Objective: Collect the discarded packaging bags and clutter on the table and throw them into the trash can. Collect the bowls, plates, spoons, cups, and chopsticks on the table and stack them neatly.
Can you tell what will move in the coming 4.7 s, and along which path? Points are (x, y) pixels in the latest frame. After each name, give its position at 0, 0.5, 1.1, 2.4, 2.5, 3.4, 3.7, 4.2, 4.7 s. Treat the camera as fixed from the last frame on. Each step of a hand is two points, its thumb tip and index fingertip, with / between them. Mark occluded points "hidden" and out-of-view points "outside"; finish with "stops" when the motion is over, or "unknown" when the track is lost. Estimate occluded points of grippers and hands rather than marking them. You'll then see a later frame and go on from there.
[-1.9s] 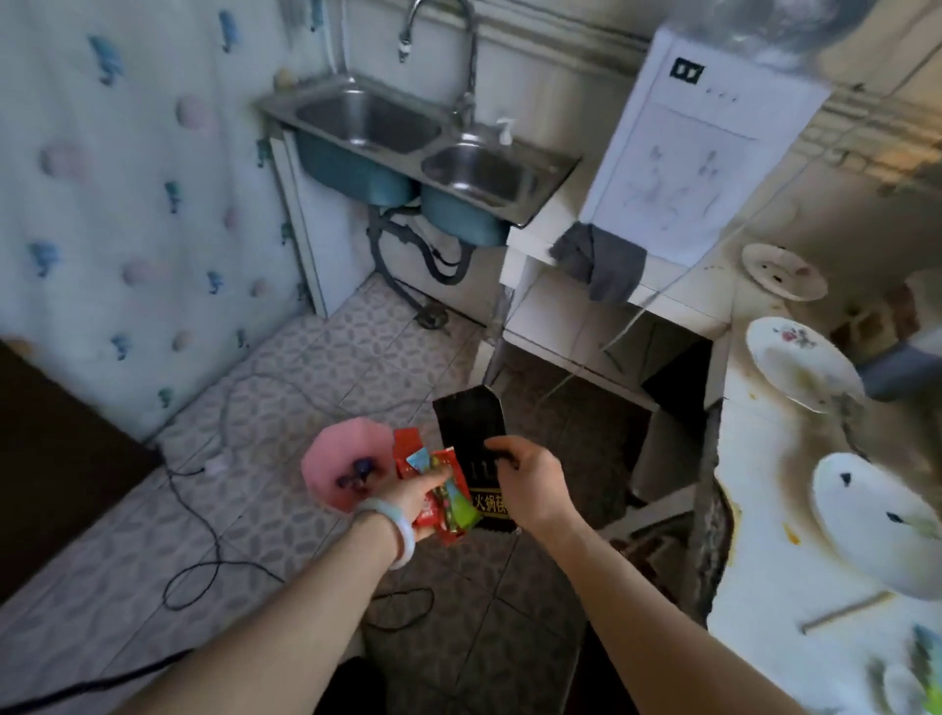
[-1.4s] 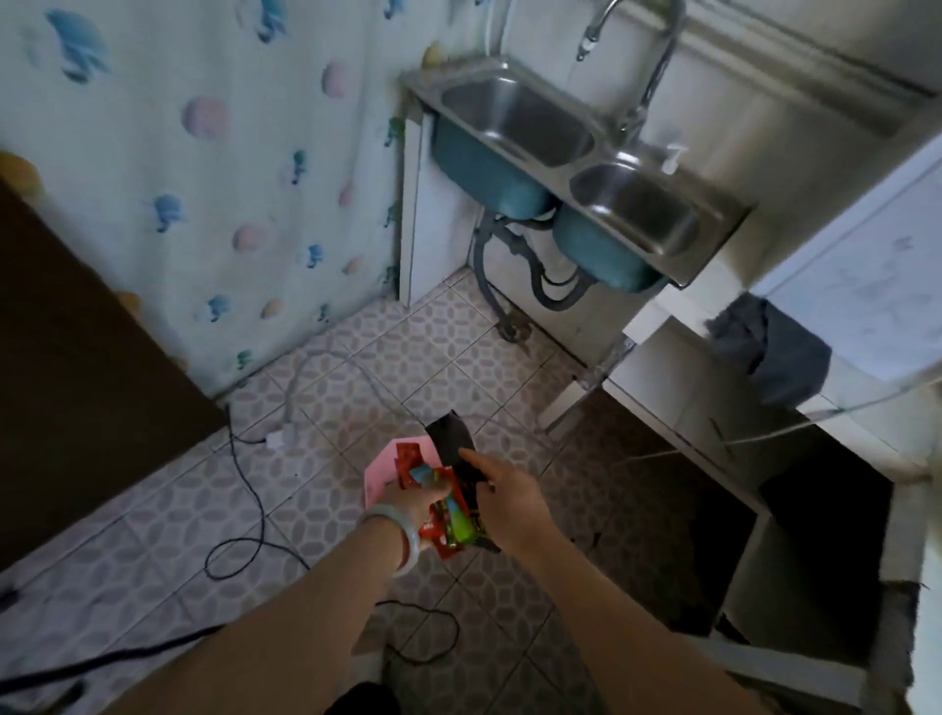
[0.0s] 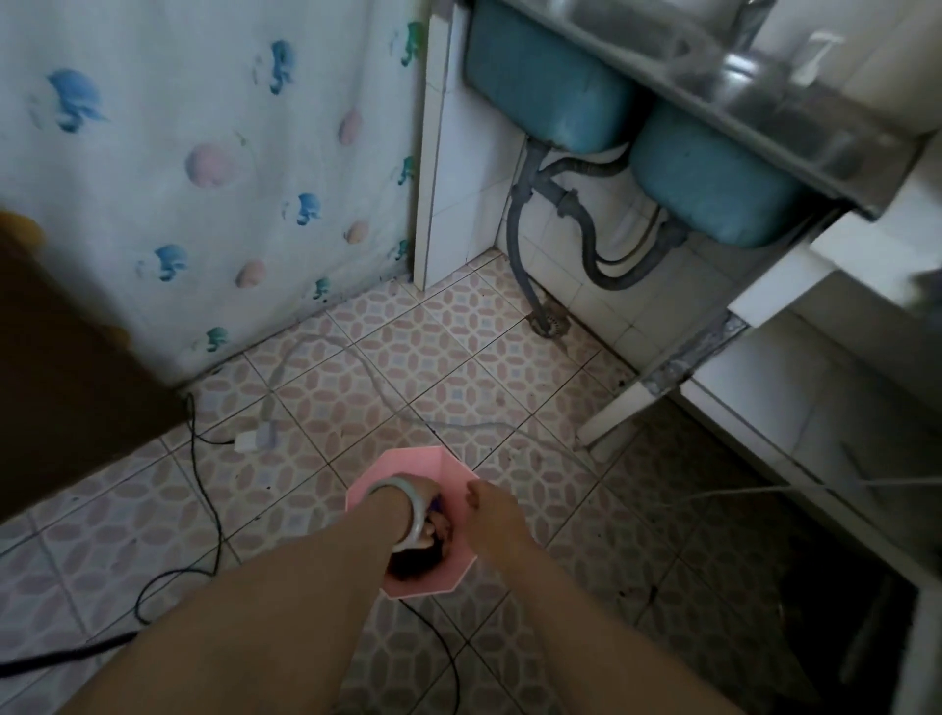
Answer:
left hand: (436, 494)/(437, 507) (573, 525)/(560, 538) (664, 589)/(645, 587) unknown
right hand: (468, 507)/(458, 509) (699, 534)/(662, 505) outside/(843, 668) unknown

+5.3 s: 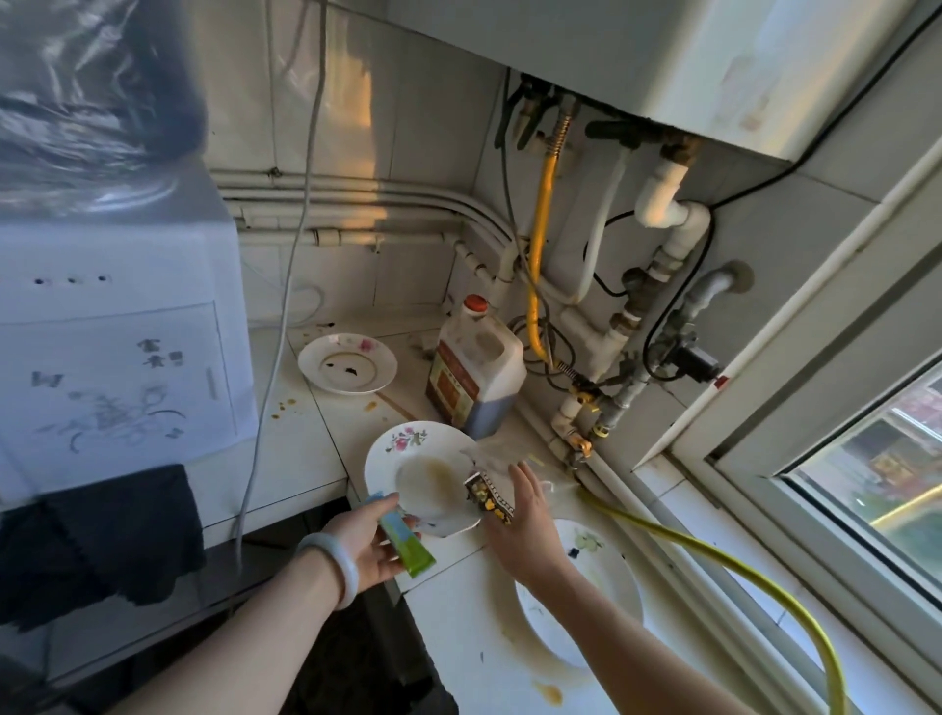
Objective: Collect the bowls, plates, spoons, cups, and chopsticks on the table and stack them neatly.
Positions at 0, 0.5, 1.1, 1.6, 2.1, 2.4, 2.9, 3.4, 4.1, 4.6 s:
blue and green wrapper: (400, 537) (385, 551) (339, 579) (300, 495) (265, 420) (290, 353) (310, 315) (306, 325) hidden hidden
clear plastic bag with black label: (495, 495) (447, 526) (448, 515) (374, 489) (335, 461) (348, 408) (357, 385) (351, 392) (371, 408) (354, 449)
crumpled whitish scrap: hidden hidden (427, 344) (427, 344) (427, 344) (427, 344) (418, 342) (386, 339) (318, 332) (306, 384)
left hand: (403, 499)/(405, 513) (377, 479)/(397, 515) (362, 517)/(356, 533) (330, 449)/(362, 485) (315, 433)/(311, 444) (329, 379)/(327, 384) (337, 342)/(339, 352) (335, 357)/(329, 363) (347, 355)/(349, 366) (333, 382)/(348, 386)
right hand: (489, 510)/(510, 461) (495, 551)/(470, 515) (449, 562)/(444, 565) (390, 526)/(385, 523) (405, 417)/(412, 409) (391, 353)/(399, 345) (422, 352)/(418, 338) (397, 332)/(403, 339) (342, 333)/(345, 330) (311, 406)/(319, 387)

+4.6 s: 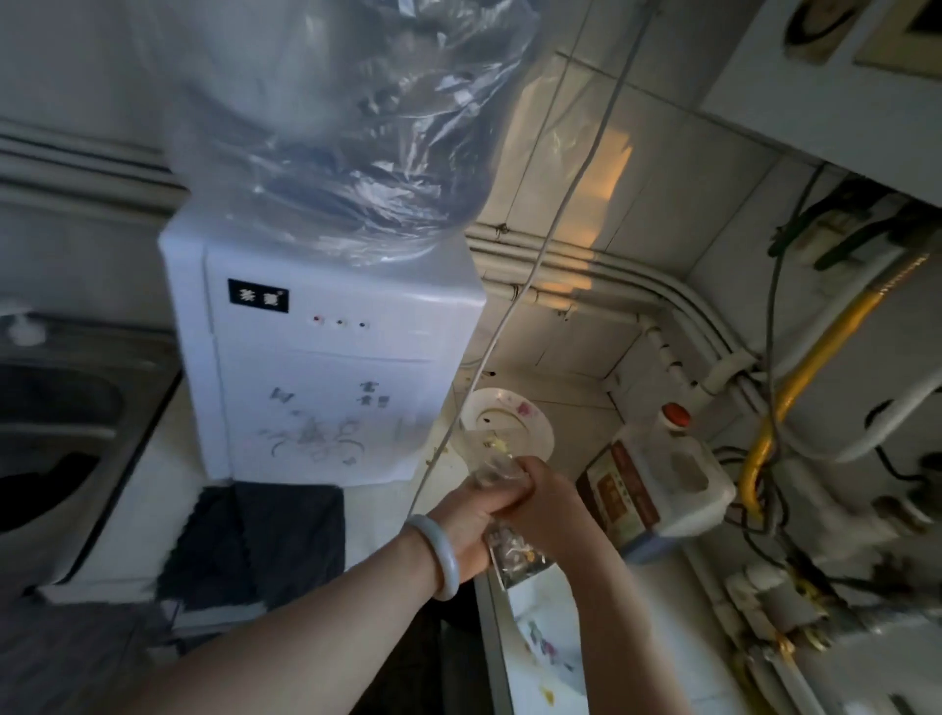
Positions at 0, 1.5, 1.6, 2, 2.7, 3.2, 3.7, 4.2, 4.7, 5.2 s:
clear plastic bag with black label: (514, 545) outside outside hidden outside outside hidden hidden hidden hidden
crumpled whitish scrap: (497, 470) outside outside hidden outside hidden hidden hidden hidden hidden
left hand: (532, 484)/(534, 482) outside outside unknown
right hand: (497, 497)/(504, 473) outside outside unknown

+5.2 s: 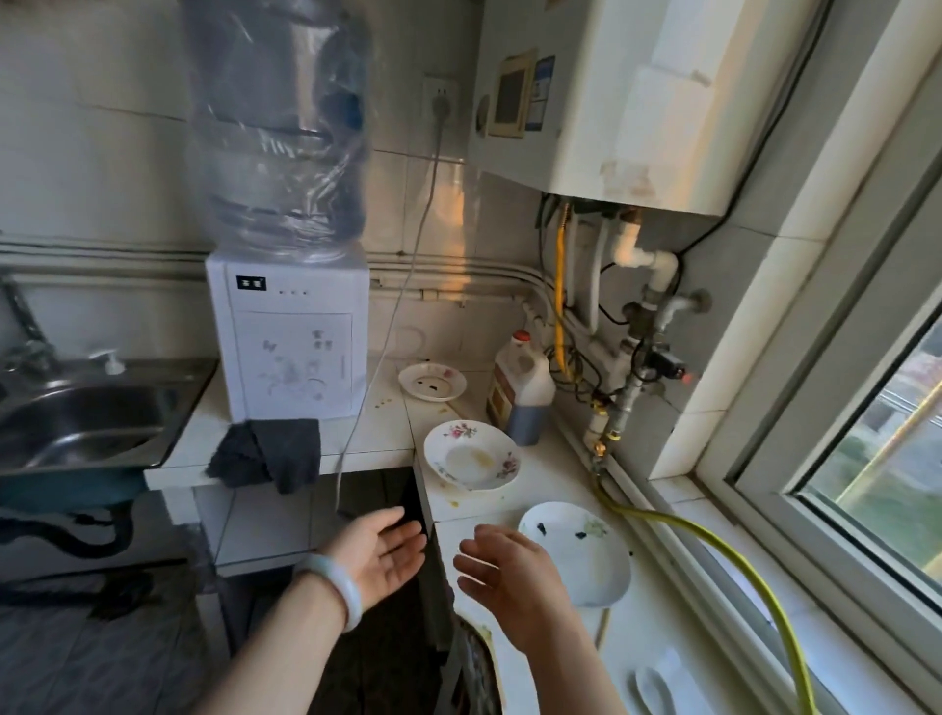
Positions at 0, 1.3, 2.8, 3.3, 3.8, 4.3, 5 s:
white plate with pink flowers: (471, 454) (467, 449) (466, 504) (466, 502) (452, 452) (464, 504) (464, 504)
white plate with green pattern: (575, 553) (560, 536) (486, 461) (485, 463) (481, 458) (480, 453) (472, 468)
left hand: (410, 515)/(416, 520) (433, 464)/(434, 469) (448, 449)/(451, 468) (450, 469)/(456, 467) (451, 471)/(456, 466) (447, 451)/(447, 457) (420, 385)/(423, 397)
right hand: (473, 543)/(468, 537) (524, 552)/(511, 553) (498, 518)/(492, 516) (497, 523)/(489, 523) (500, 520)/(488, 527) (503, 506)/(499, 532) (509, 422)/(509, 452)

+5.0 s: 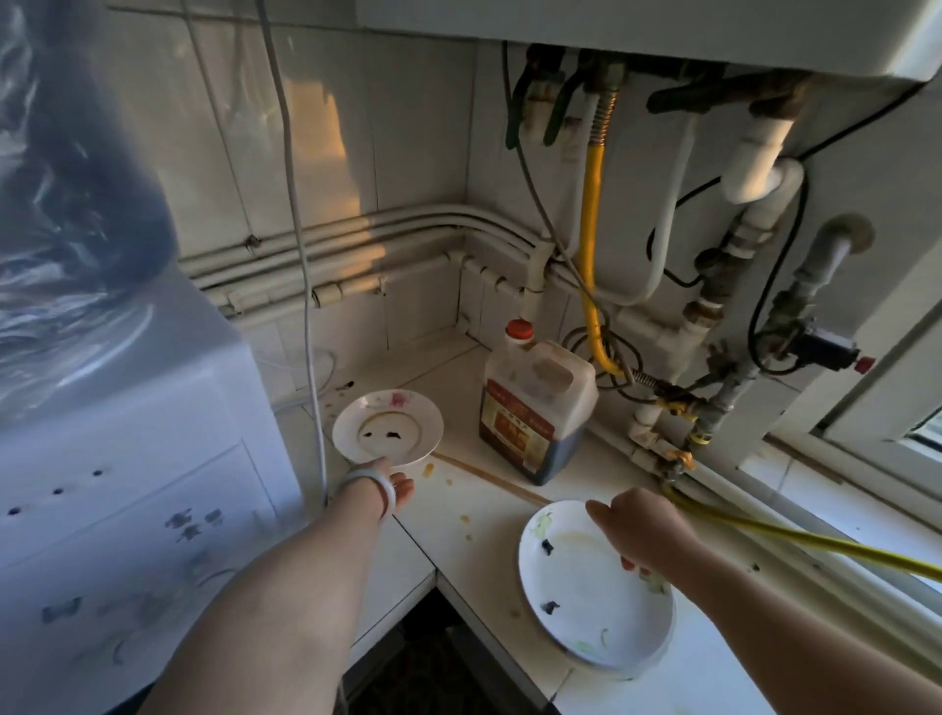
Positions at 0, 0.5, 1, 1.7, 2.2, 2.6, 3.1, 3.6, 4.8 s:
small white plate with brown ring stain: (387, 429) (388, 424) (468, 480) (566, 568) (568, 565) (559, 561) (540, 534) stops
left hand: (388, 456)/(393, 465) (384, 463)/(381, 455) (428, 534)/(429, 515) (517, 581)/(525, 573) (527, 569)/(526, 568) (562, 561)/(552, 565) (706, 640)/(697, 637) outside outside
right hand: (596, 497)/(617, 545) (637, 506)/(651, 539) (606, 520)/(603, 559) (666, 639)/(649, 667) (671, 631)/(661, 668) (697, 643)/(691, 683) outside outside outside

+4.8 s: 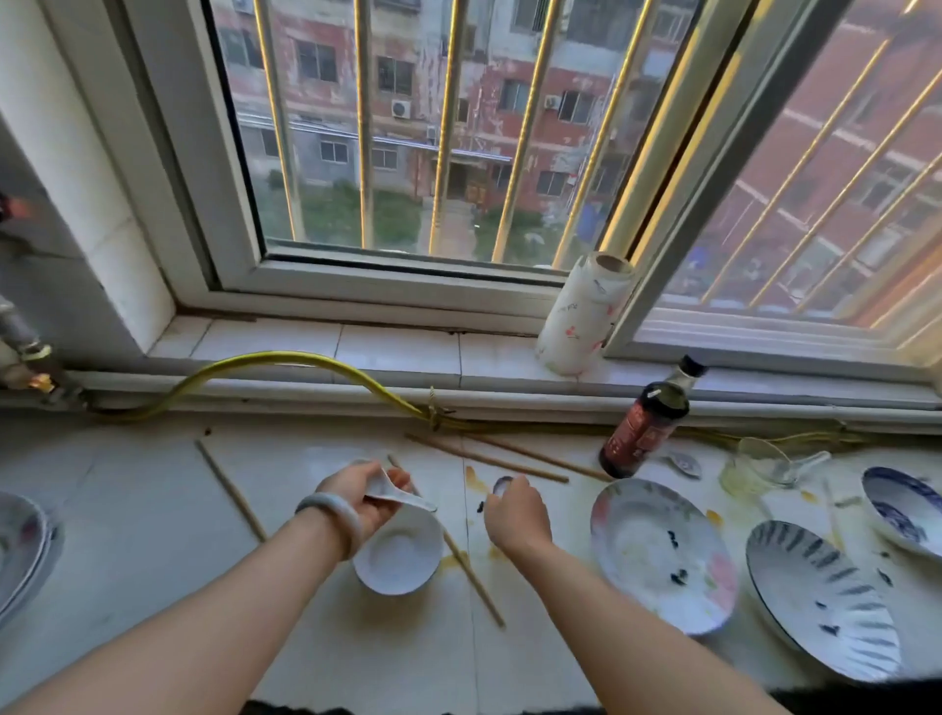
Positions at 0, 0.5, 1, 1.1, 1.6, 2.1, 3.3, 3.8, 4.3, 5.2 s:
plain white ceramic spoon: (393, 491) (416, 483) (453, 502) (465, 518) (516, 518) (603, 514) (699, 509) (687, 502) (677, 517) (690, 518)
white ceramic spoon with dark rim: (502, 486) (495, 496) (459, 471) (468, 483) (529, 492) (622, 501) (724, 501) (712, 495) (704, 509) (717, 511)
white ceramic spoon with blue motif: (680, 463) (680, 463) (680, 463) (680, 463) (680, 463) (670, 445) (719, 486) (704, 487) (695, 502) (707, 504)
white ceramic spoon with blue motif: (795, 470) (795, 470) (795, 470) (795, 470) (795, 470) (795, 470) (795, 470) (795, 470) (777, 474) (785, 444)
left hand: (385, 469)/(389, 466) (418, 465)/(425, 478) (448, 441)/(473, 480) (471, 451)/(484, 486) (541, 492)/(555, 496) (621, 455)/(659, 494) (716, 452)/(765, 476) (738, 477)/(737, 484) (724, 477)/(737, 495) (730, 469)/(751, 496)
right hand: (497, 495)/(502, 497) (505, 540)/(496, 536) (498, 508)/(487, 499) (499, 515)/(489, 509) (620, 499)/(613, 514) (693, 456)/(686, 453) (765, 508)/(733, 495) (820, 462)/(798, 454) (819, 476)/(791, 457) (825, 455)/(817, 457)

